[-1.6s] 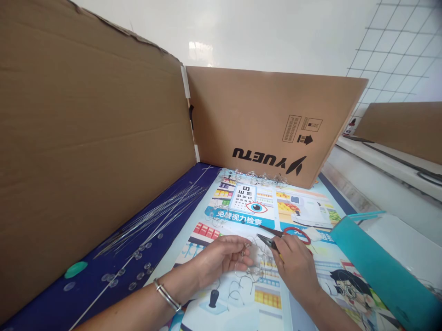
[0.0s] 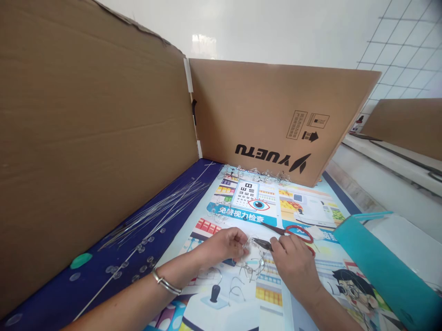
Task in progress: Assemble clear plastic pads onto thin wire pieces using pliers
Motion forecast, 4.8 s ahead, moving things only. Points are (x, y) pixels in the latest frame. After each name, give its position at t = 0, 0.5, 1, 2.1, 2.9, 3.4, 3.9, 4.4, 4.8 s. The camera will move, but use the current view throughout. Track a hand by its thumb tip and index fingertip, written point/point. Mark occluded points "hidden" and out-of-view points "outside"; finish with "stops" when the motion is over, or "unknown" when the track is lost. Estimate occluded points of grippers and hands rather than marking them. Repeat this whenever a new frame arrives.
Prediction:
yellow-handled needle-nose pliers: (268, 246) (267, 243) (266, 241) (271, 246) (265, 246) (264, 247) (258, 248) (265, 244) (271, 245)
left hand: (209, 250)/(208, 240) (208, 238)/(208, 240) (207, 237)/(204, 242) (208, 241)/(206, 243) (211, 244)/(214, 249) (212, 243)/(211, 247) (202, 235)/(204, 237) (202, 233)/(202, 237) (208, 236)/(209, 233)
right hand: (239, 245)/(233, 238) (238, 245)/(233, 237) (237, 244)/(232, 236) (234, 247)/(231, 240) (223, 249)/(225, 251) (223, 249)/(224, 251) (219, 254)/(221, 251) (224, 249)/(229, 250) (231, 248)/(233, 243)

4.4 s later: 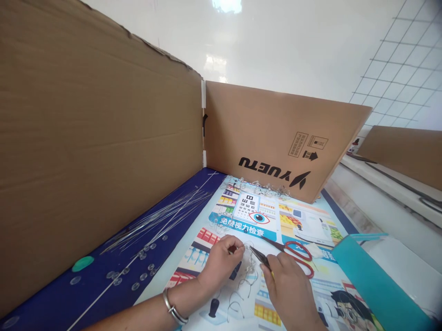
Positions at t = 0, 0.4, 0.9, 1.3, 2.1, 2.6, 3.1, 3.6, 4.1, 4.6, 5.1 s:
looped wire piece with clear pads: (248, 270) (251, 272) (248, 274) (246, 278) (246, 283) stops
left hand: (204, 245)/(204, 250) (211, 249)/(211, 246) (210, 251)/(210, 250) stops
right hand: (226, 263)/(230, 264) (232, 262)/(233, 257) (237, 262)/(236, 251) (242, 261)/(235, 251) (242, 260)/(236, 249) (239, 261)/(233, 251) (240, 261)/(231, 252) (238, 262)/(231, 254) (238, 262)/(231, 253) (240, 263)/(230, 254) (236, 264)/(231, 256)

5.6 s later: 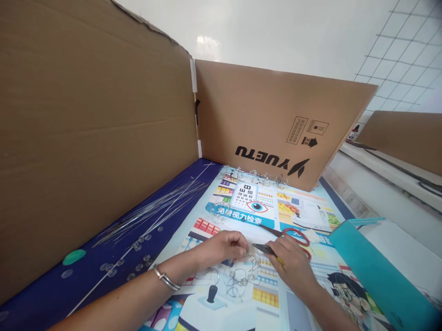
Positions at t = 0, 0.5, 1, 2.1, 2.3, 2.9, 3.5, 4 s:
yellow-handled needle-nose pliers: (269, 250) (268, 251) (268, 250) (266, 251) (266, 251) (269, 251) (264, 256) (262, 257)

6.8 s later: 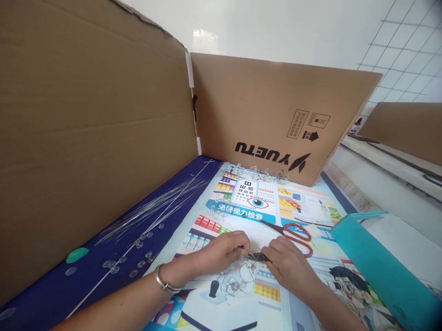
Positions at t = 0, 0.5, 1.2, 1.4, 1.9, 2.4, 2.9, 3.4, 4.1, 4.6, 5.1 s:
left hand: (200, 247)/(207, 255) (201, 245)/(206, 253) (204, 248)/(205, 252) (205, 248)/(206, 252) (204, 249)/(206, 252) (205, 248)/(205, 251) (205, 249)/(205, 252) (203, 251)/(205, 254) (205, 249)/(206, 256) stops
right hand: (230, 257)/(225, 254) (229, 257)/(227, 255) (228, 257)/(226, 257) (228, 258)/(226, 257) (229, 258)/(228, 260) (232, 256)/(230, 260) (233, 256)/(231, 261) (233, 258)/(231, 261) (229, 260)/(229, 260) (231, 259)/(230, 262) (232, 259)/(233, 262)

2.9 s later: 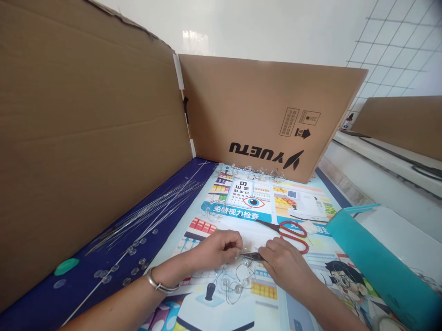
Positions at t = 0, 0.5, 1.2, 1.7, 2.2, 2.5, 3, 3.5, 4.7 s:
left hand: (199, 249)/(199, 253) (197, 251)/(199, 254) (199, 249)/(200, 256) (200, 248)/(202, 255) (202, 251)/(208, 254) (204, 253)/(208, 259) (203, 253)/(204, 258) (202, 254)/(203, 259) (200, 245)/(202, 252)

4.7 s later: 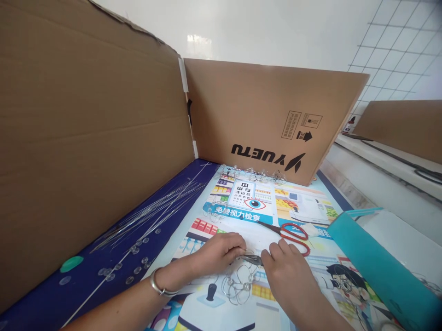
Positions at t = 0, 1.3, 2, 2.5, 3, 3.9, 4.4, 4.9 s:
yellow-handled needle-nose pliers: (257, 260) (257, 263) (267, 248) (259, 252) (260, 248) (254, 250) stops
looped wire piece with clear pads: (239, 279) (240, 280) (240, 272) (235, 268) stops
left hand: (202, 246)/(204, 253) (201, 247)/(204, 254) (203, 242)/(202, 251) (204, 241)/(204, 247) (201, 237)/(199, 245) stops
right hand: (235, 261)/(229, 261) (235, 267)/(227, 268) (234, 249)/(231, 247) (224, 256)/(226, 262) (230, 253)/(228, 253) (228, 252)/(225, 254) (227, 254)/(223, 255) (226, 254)/(222, 258)

